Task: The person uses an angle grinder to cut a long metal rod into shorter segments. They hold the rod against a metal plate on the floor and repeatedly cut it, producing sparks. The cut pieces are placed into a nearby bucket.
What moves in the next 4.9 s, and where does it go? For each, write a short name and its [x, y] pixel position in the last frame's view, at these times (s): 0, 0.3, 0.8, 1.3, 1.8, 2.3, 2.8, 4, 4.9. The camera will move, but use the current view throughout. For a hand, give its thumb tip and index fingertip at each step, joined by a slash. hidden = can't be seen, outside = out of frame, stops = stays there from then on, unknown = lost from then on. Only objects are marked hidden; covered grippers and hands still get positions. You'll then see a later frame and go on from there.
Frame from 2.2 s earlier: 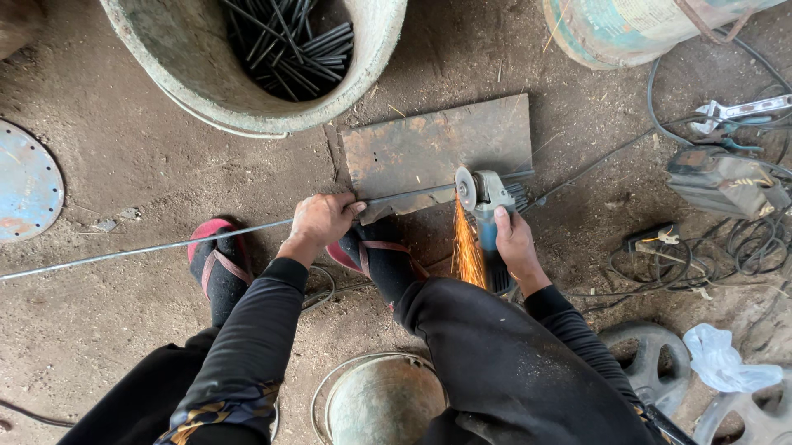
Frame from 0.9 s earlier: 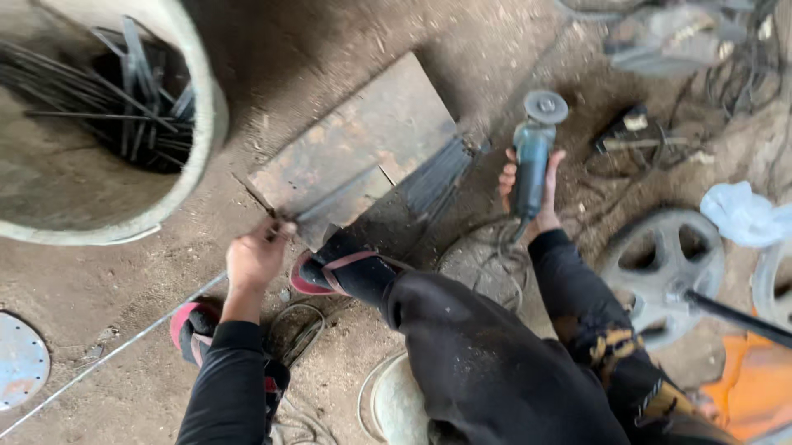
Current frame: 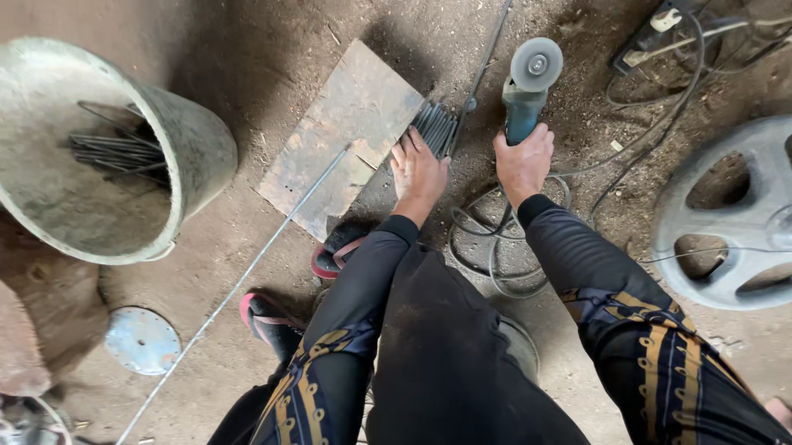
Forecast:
blue angle grinder: [526, 96] [526, 101] [526, 109] [526, 105] [527, 102] [520, 101] [506, 137] [488, 183] [479, 194]
long thin metal rod: [241, 282] [241, 282] [241, 282] [241, 282] [241, 282] [241, 282] [241, 282] [274, 281] [275, 284]
bundle of short metal rods: [432, 131] [449, 136] [469, 143] [457, 152] [458, 151] [309, 142] hidden hidden hidden
left hand: [453, 153]/[404, 113] [454, 151]/[416, 115] [467, 163]/[442, 138] [443, 163]/[434, 145] [455, 162]/[439, 148] [331, 135]/[332, 135] outside [326, 221]/[321, 238] [323, 225]/[325, 241]
right hand: [495, 122]/[534, 121] [498, 125]/[536, 124] [500, 128]/[537, 127] [500, 126]/[537, 124] [501, 124]/[538, 123] [488, 125]/[525, 118] [487, 157]/[500, 143] [484, 189]/[477, 189] [515, 187]/[464, 211]

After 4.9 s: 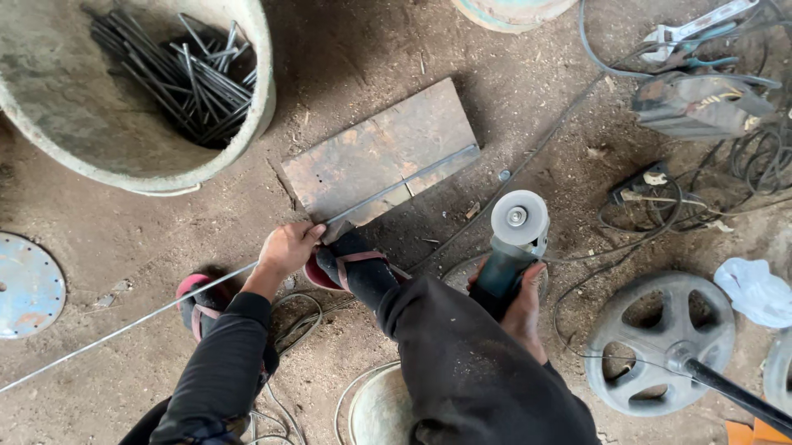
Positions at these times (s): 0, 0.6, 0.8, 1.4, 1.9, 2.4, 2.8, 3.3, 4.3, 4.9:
blue angle grinder: [510, 256] [518, 259] [517, 258] [490, 241] [459, 224] [456, 217] [454, 211] [453, 206] [452, 202] [458, 208]
long thin metal rod: [245, 268] [255, 268] [256, 266] [251, 268] [242, 269] [237, 271] [230, 274] [229, 275] [228, 274] [215, 279]
left hand: [323, 227]/[314, 242] [330, 228]/[314, 245] [330, 229]/[313, 249] [330, 226]/[315, 244] [334, 225]/[319, 241] stops
right hand: [548, 263]/[487, 265] [557, 267]/[497, 267] [556, 264]/[498, 263] [511, 234]/[487, 238] [461, 215]/[461, 214] [456, 207]/[462, 204] [454, 199]/[458, 198] [452, 194]/[455, 196] [453, 189]/[454, 188] [468, 198]/[459, 206]

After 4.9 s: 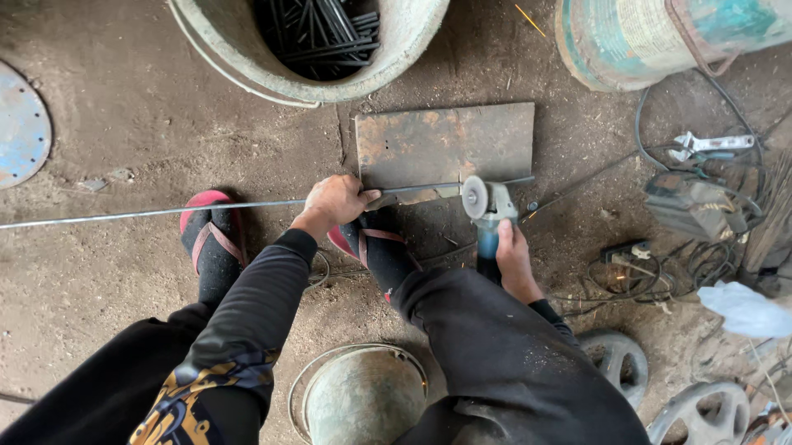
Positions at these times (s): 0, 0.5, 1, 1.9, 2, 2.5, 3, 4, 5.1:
blue angle grinder: [491, 222] [517, 196] [531, 264] [513, 259] [509, 256] [486, 240] [486, 233] [486, 221] [486, 220]
long thin metal rod: [247, 205] [247, 208] [286, 209] [287, 208] [284, 208] [281, 206] [279, 206] [260, 206] [264, 204]
left hand: [380, 193]/[357, 202] [283, 205]/[273, 212] [363, 201]/[342, 206] [365, 200]/[346, 208] [367, 199]/[346, 205] [369, 196]/[350, 205] [370, 196]/[352, 207] stops
right hand: [508, 217]/[490, 221] [554, 190]/[509, 179] [564, 268]/[523, 253] [545, 262]/[506, 256] [539, 258]/[503, 253] [494, 230]/[494, 223] [493, 223]/[490, 220] [494, 212]/[492, 207] [496, 208]/[490, 210]

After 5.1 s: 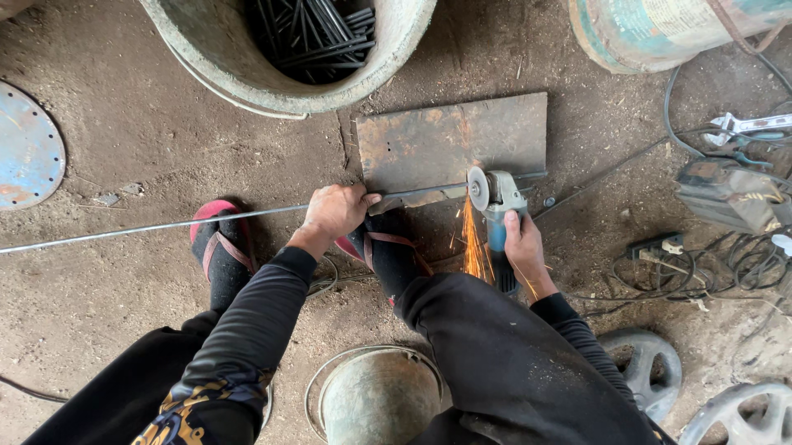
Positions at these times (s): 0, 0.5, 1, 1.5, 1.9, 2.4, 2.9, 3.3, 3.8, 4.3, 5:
blue angle grinder: [500, 218] [500, 220] [522, 211] [537, 244] [531, 260] [531, 263] [532, 265] [531, 265] [503, 244] [497, 237] [497, 231]
long thin metal rod: [270, 211] [270, 211] [253, 208] [260, 214] [296, 212] [282, 214] [292, 215] [290, 216] stops
left hand: [381, 195]/[361, 204] [382, 193]/[362, 203] [357, 198]/[335, 210] [345, 197]/[330, 202] [382, 196]/[353, 206] [361, 201]/[347, 209] [369, 201]/[358, 204] [367, 202]/[357, 204] [369, 202]/[360, 204] stops
right hand: [509, 205]/[504, 207] [510, 216]/[502, 219] [560, 208]/[517, 189] [573, 242]/[530, 227] [564, 261]/[526, 249] [563, 265]/[524, 254] [563, 267]/[526, 255] [561, 266]/[525, 256] [514, 232]/[504, 227] [503, 223]/[501, 218] [505, 217]/[504, 210]

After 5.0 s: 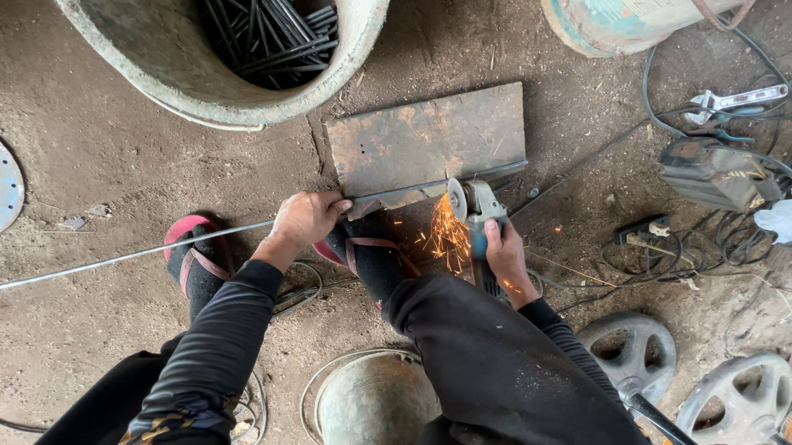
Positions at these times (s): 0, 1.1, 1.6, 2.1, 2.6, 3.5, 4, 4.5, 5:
blue angle grinder: [480, 226] [482, 216] [483, 217] [481, 218] [495, 216] [514, 260] [508, 261] [506, 260] [482, 239]
long thin metal rod: [260, 225] [256, 223] [255, 223] [257, 221] [240, 221] [262, 225] stops
right hand: [486, 212]/[485, 204] [488, 203]/[480, 202] [487, 204]/[483, 199] [486, 205]/[486, 200] [522, 201]/[484, 200] [543, 262]/[511, 250] [539, 258]/[508, 245] [536, 259]/[505, 247] [492, 227]/[483, 220]

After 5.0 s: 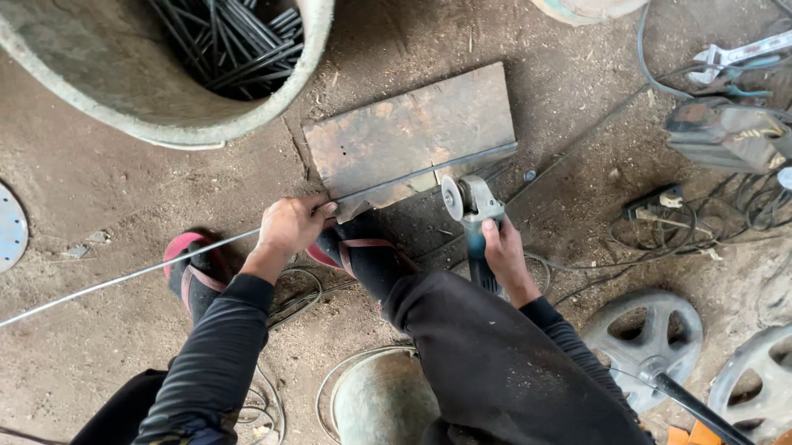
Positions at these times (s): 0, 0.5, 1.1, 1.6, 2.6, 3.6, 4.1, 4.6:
blue angle grinder: [478, 227] [474, 212] [474, 205] [475, 203] [476, 197] [473, 202] [495, 143] [525, 235]
long thin metal rod: [252, 232] [249, 232] [248, 233] [247, 233] [243, 232] [233, 236] [234, 233] [238, 229]
left hand: [334, 206]/[330, 204] [335, 203]/[331, 201] [335, 204]/[331, 204] [336, 202]/[332, 200] [336, 202]/[330, 203] [336, 202]/[330, 201] [266, 230]/[262, 230] [316, 201]/[299, 214]
right hand: [485, 215]/[477, 208] [478, 200]/[475, 195] [476, 190]/[475, 185] [477, 190]/[476, 186] [480, 188]/[475, 191] [479, 193]/[476, 190] [529, 121]/[485, 121] [559, 227]/[519, 220]

